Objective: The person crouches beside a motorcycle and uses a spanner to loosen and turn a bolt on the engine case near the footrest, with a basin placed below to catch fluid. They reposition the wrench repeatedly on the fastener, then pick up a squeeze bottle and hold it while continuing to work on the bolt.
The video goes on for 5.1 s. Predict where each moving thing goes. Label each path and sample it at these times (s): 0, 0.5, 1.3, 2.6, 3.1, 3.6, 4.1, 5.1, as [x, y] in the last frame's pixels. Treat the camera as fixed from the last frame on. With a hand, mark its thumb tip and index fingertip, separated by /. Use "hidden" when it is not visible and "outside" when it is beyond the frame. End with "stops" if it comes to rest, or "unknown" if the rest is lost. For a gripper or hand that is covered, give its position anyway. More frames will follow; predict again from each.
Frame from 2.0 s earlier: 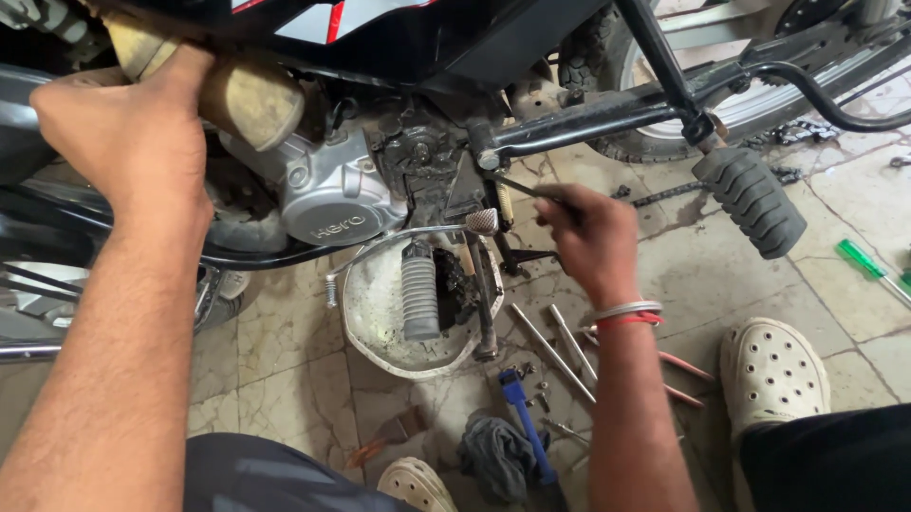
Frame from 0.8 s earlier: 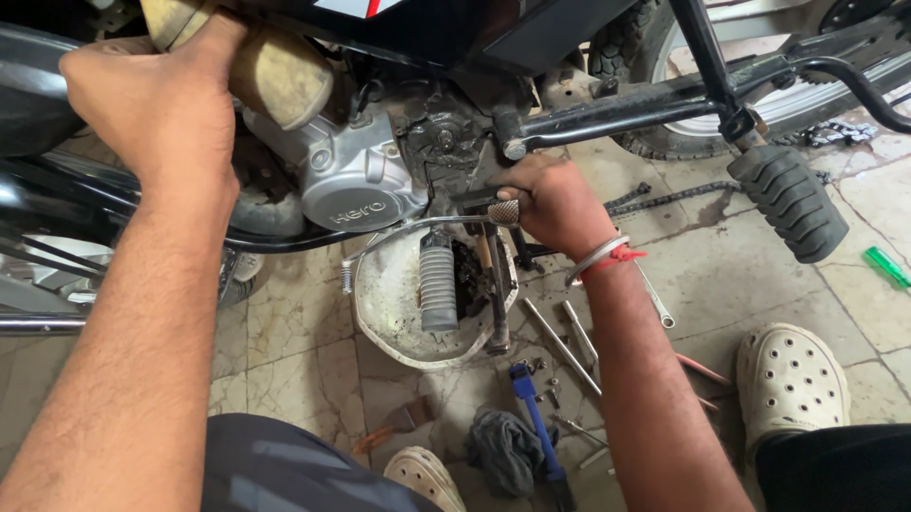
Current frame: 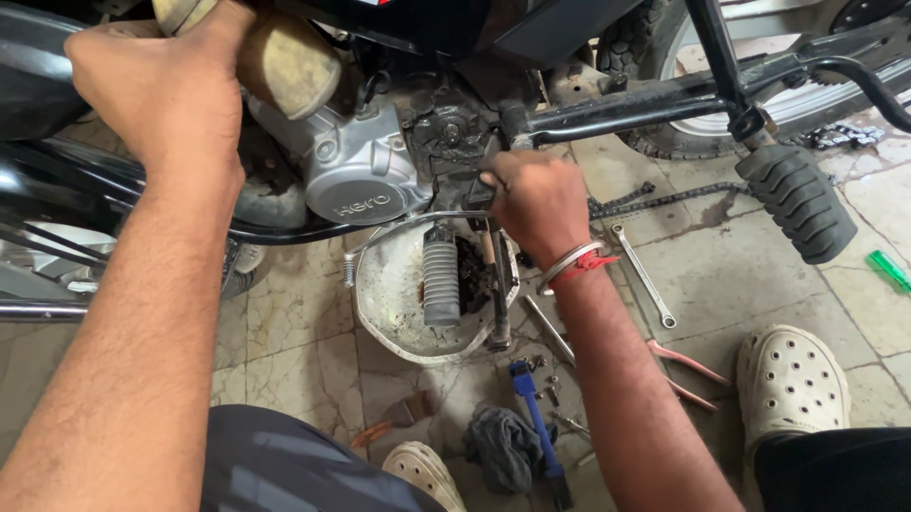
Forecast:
dark flat metal tool: [473, 174] [470, 175] [464, 165] [460, 163] [459, 158] [452, 158] [454, 156] [608, 242]
left hand: outside/[202, 43] [238, 2]/[204, 46] [237, 6]/[201, 49] [246, 1]/[194, 47] [242, 1]/[176, 39] outside/[187, 39] [236, 4]/[193, 38] [243, 0]/[193, 32]
right hand: [487, 174]/[490, 172] [487, 175]/[486, 175] [481, 171]/[479, 170] [479, 165]/[477, 163] [483, 175]/[481, 170] [476, 168]/[464, 160] [479, 170]/[472, 163] [600, 248]/[603, 240]

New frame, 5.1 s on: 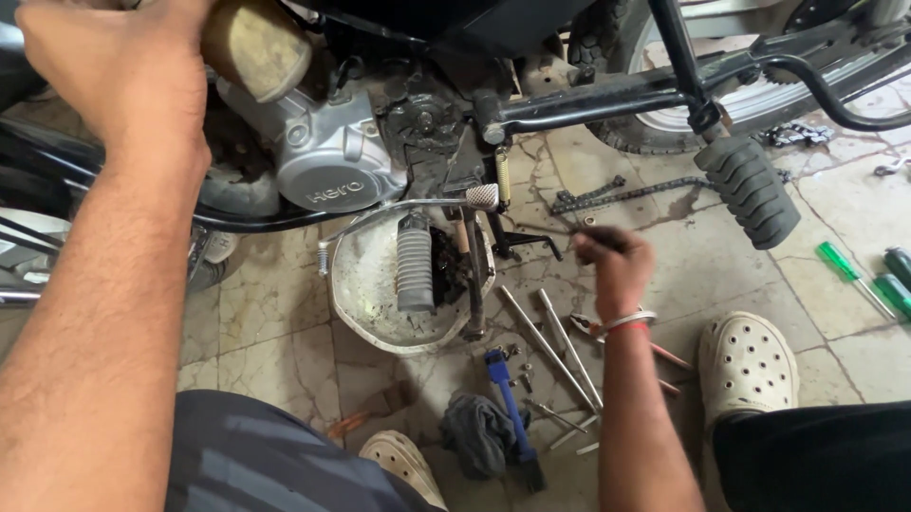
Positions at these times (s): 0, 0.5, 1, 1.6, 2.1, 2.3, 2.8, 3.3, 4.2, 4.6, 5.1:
dark flat metal tool: [584, 230] [518, 259] [519, 252] [529, 263] [512, 165] [514, 151] [505, 150] [490, 150] [501, 156] [491, 147] [477, 147]
yellowed plastic bottle: [248, 38] [253, 37] [244, 32] [232, 25] [235, 29] stops
left hand: outside/[153, 5] outside unknown
right hand: [577, 237]/[579, 228] [530, 268]/[521, 256] [527, 262]/[525, 243] [544, 255]/[548, 252] [535, 179]/[542, 171] [528, 157]/[537, 149] [526, 154]/[534, 147] [510, 151]/[517, 143] [516, 165]/[526, 158] [513, 151]/[523, 147] [502, 156]/[507, 153]

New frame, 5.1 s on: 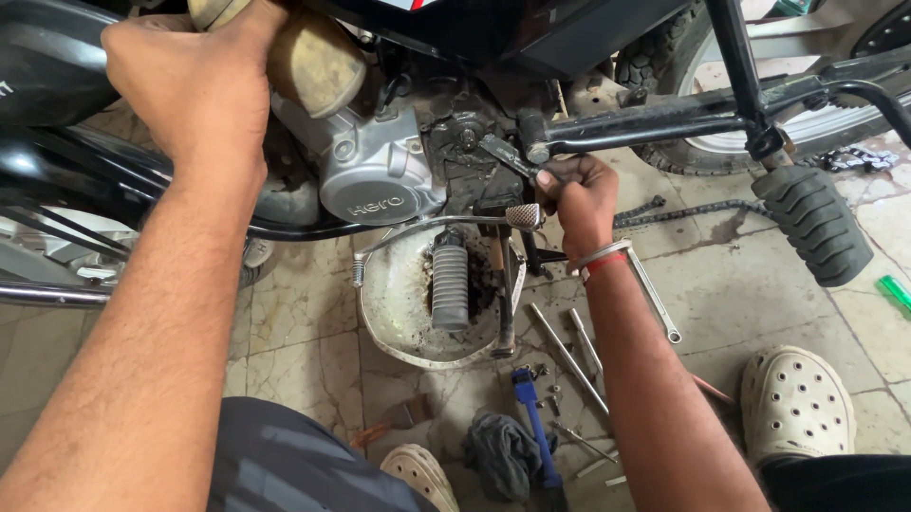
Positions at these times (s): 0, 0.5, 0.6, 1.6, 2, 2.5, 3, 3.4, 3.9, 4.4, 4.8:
dark flat metal tool: [517, 162] [514, 172] [515, 169] [513, 167] [505, 166] [513, 172] [511, 171] [503, 169] [507, 173] [605, 263] [547, 283]
left hand: outside/[237, 34] outside/[230, 36] outside/[234, 38] outside/[243, 52] outside/[243, 50] outside/[237, 63] outside/[238, 70] outside/[233, 60] outside/[232, 67] outside/[222, 14] outside/[225, 19]
right hand: [542, 173]/[547, 170] [540, 187]/[550, 185] [535, 182]/[544, 180] [528, 174]/[542, 177] [521, 170]/[531, 175] [533, 181]/[540, 181] [532, 181]/[536, 182] [532, 175]/[536, 177] [527, 180]/[533, 179] [591, 264]/[599, 256] [560, 296]/[555, 281]

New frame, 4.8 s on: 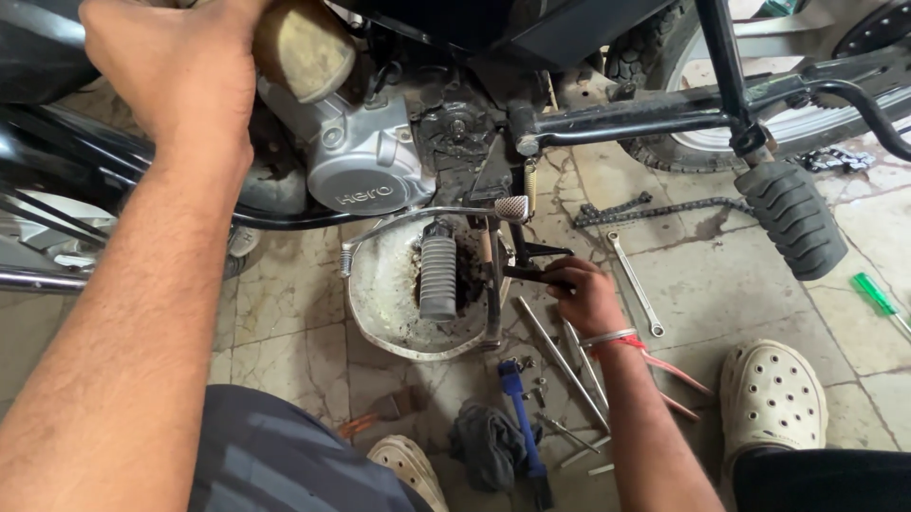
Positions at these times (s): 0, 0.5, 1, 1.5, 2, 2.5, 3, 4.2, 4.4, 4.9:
dark flat metal tool: [538, 276] [543, 268] [589, 247] [547, 148] [497, 114] [488, 111] [487, 113] [495, 111] [504, 118] [498, 120]
yellowed plastic bottle: [292, 40] [292, 38] [291, 23] [289, 21] [291, 32] stops
left hand: outside outside outside/[235, 36] outside/[236, 17] outside/[238, 20] outside/[242, 12] outside/[242, 22] outside/[235, 39] stops
right hand: [551, 289]/[547, 275] [557, 272]/[558, 262] [608, 253]/[612, 245] [562, 140]/[562, 133] [527, 118]/[520, 106] [532, 111]/[524, 99] [533, 112]/[526, 101] [534, 117]/[516, 106] [538, 107]/[533, 101] [524, 124]/[519, 112]

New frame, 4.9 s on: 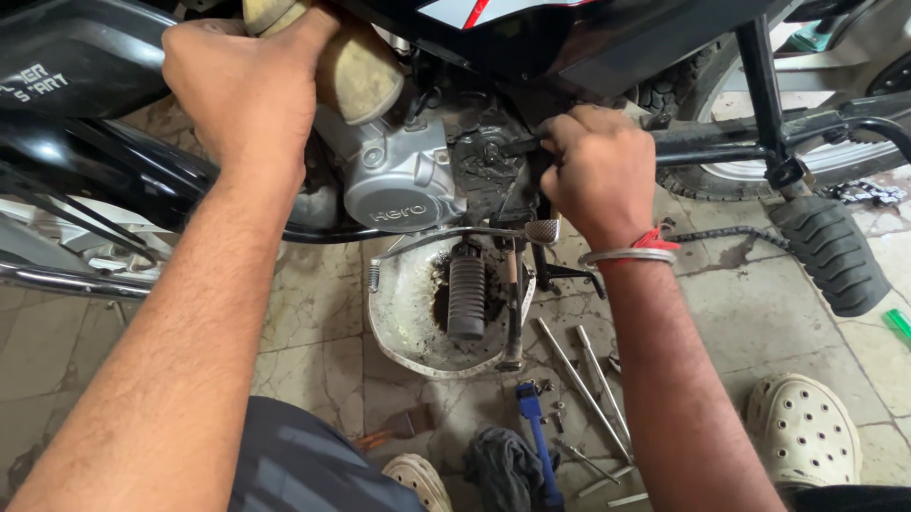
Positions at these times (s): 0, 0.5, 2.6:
dark flat metal tool: [527, 145] [525, 142] [579, 401]
right hand: [552, 149]/[548, 138] [544, 164]/[540, 147] [517, 439]/[529, 419]

